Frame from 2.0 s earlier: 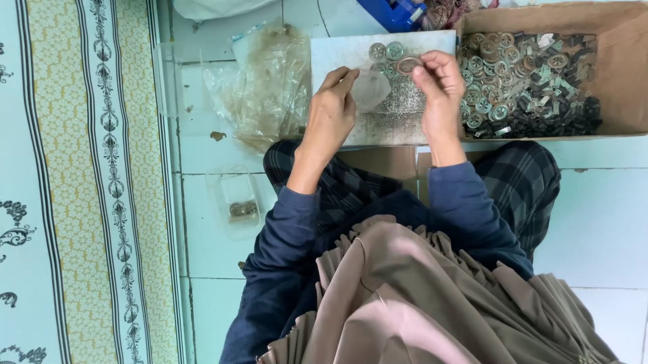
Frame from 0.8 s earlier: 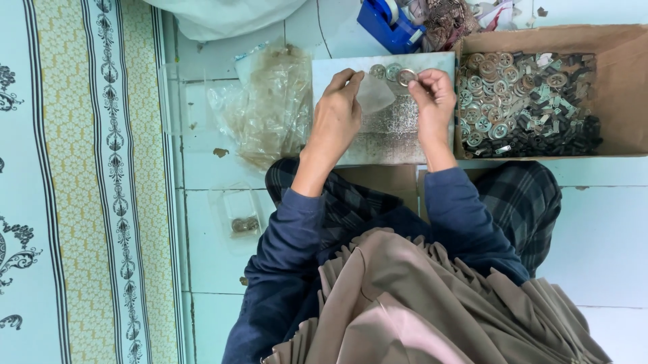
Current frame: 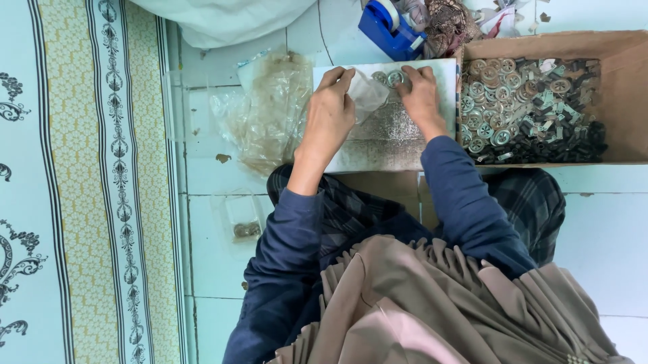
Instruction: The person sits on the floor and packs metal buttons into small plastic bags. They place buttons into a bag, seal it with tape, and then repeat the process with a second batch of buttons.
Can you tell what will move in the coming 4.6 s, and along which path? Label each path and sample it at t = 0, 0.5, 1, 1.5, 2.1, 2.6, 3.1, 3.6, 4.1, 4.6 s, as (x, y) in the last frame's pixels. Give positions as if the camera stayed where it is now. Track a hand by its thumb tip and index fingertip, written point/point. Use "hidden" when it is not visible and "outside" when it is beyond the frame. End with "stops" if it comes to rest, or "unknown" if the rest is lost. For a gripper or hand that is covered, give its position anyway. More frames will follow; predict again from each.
small clear plastic bag: (368, 95) (367, 100) (359, 99) (357, 124) (364, 114) (354, 105) (353, 104) (348, 105) (350, 106) (352, 110)
round metal button: (380, 79) (380, 79) (380, 79) (380, 79) (380, 79) (380, 79) (381, 81) (378, 81) (383, 99) hidden
left hand: (339, 99)/(350, 72) (341, 109)/(351, 81) (334, 112)/(345, 82) (334, 130)/(345, 101) (337, 122)/(348, 88) (331, 117)/(335, 83) (332, 118)/(336, 82) (326, 118)/(331, 83) (326, 116)/(331, 84) (325, 114)/(338, 81)
right hand: (399, 83)/(404, 67) (405, 86)/(402, 79) (388, 80)/(386, 74) (376, 109)/(385, 93) (391, 104)/(400, 95) (393, 72)/(390, 64) (381, 84)/(385, 73) (376, 83)/(383, 74) (386, 98)/(390, 86) (374, 105)/(361, 89)

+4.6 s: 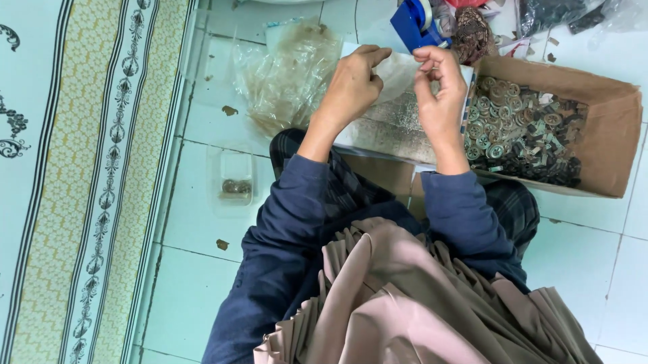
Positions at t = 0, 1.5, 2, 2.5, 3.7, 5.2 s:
small clear plastic bag: (397, 77) (395, 123) (388, 130) (378, 130) (378, 129) (383, 122)
left hand: (367, 78)/(388, 50) (369, 138)/(371, 132) (367, 132)/(361, 123) (364, 120)/(360, 120) (361, 121)/(360, 121) (364, 159)/(376, 149)
right hand: (421, 74)/(417, 53) (406, 97)/(414, 78) (393, 94)/(408, 79) (394, 96)/(401, 84) (383, 99)/(390, 82) (395, 157)/(392, 150)

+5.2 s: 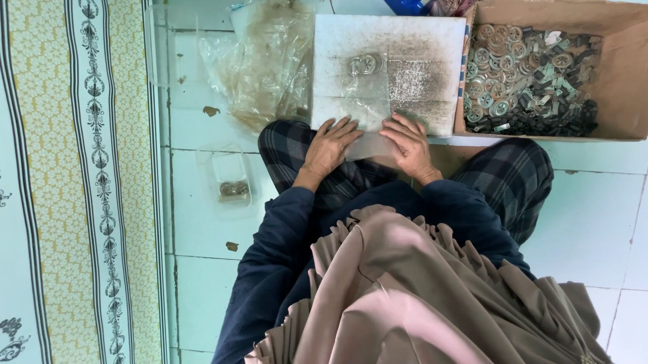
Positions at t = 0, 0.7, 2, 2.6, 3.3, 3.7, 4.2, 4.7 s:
small clear plastic bag: (367, 101) (366, 92) (365, 86) (367, 85) (367, 80) stops
left hand: (353, 143)/(363, 131) (349, 117)/(346, 101) (366, 127)/(369, 113) (363, 118)/(363, 109) (353, 87)/(349, 87) (354, 85)/(347, 85) (351, 97)/(356, 95) (356, 102)/(359, 98)
right hand: (384, 138)/(380, 131) (385, 104)/(387, 91) (370, 129)/(374, 100) (383, 114)/(379, 105) (385, 92)/(390, 78) (384, 92)/(381, 85) (384, 94)/(381, 84) (379, 100)/(382, 97)

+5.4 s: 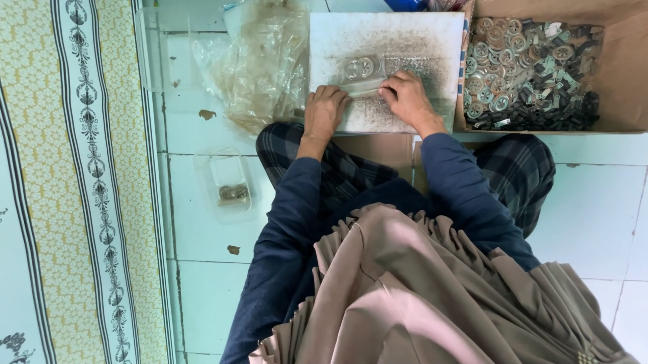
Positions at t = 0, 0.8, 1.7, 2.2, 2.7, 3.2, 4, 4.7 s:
left hand: (349, 97)/(345, 96) (341, 91)/(350, 86) (345, 89)/(338, 90) (343, 88)/(342, 80) (363, 105)/(362, 82) (363, 105)/(374, 81) (362, 102)/(372, 77) (363, 101)/(371, 74)
right hand: (379, 91)/(382, 88) (379, 90)/(379, 86) (382, 82)/(385, 80) (380, 79)/(389, 83) (380, 77)/(389, 80) (402, 39)/(403, 40) outside outside/(430, 4)

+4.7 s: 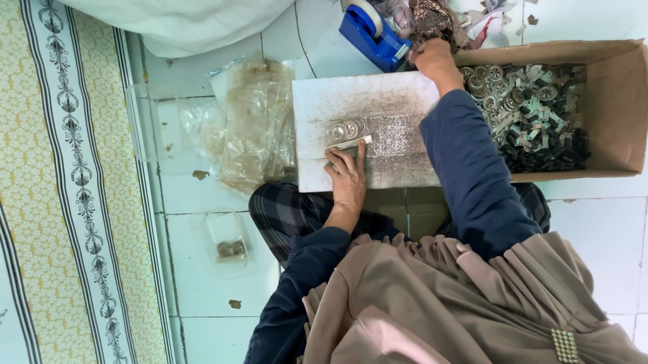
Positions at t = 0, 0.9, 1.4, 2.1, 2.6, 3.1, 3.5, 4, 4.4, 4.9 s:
small clear plastic bag: (348, 133) (350, 132) (349, 131) (350, 131) (353, 132) (355, 136) (325, 161) (251, 231) (240, 240) (229, 240)
piece of clear tape: (409, 59) (410, 75) (365, 136) (366, 137) hidden hidden hidden hidden hidden hidden
left hand: (355, 165)/(361, 142) (356, 163)/(363, 140) (355, 165)/(362, 140) (357, 166)/(363, 142) (356, 168)/(364, 144) (335, 172)/(336, 152) (303, 181)/(292, 167) (232, 247)/(227, 241) (219, 252)/(207, 244) (254, 207)/(251, 194)
right hand: (408, 55)/(414, 64) (415, 75)/(412, 70) (367, 137)/(367, 132) (369, 137)/(373, 129) (366, 128)/(375, 118) (365, 135)/(368, 131) (330, 164)/(333, 158) (254, 243)/(244, 237) (246, 271)/(237, 256) (292, 221)/(282, 209)

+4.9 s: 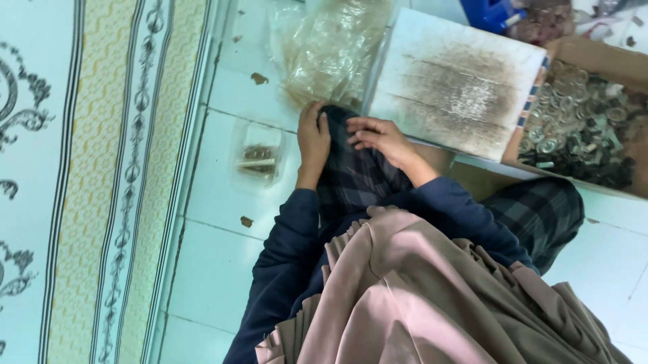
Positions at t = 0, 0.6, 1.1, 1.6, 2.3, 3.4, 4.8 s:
brown patterned cloth: (547, 20) (547, 20) outside (463, 115) (476, 113) (485, 123) (608, 14)
left hand: (322, 110)/(322, 98) (469, 108)/(479, 100) (462, 121)/(467, 117) (460, 111)/(477, 114) (485, 129)/(489, 147) (488, 122)/(509, 127) (470, 125)/(479, 129)
right hand: (356, 135)/(349, 121) (544, 44)/(546, 30) outside (523, 152)/(517, 128) (534, 125)/(490, 133) (514, 109)/(496, 102) unknown

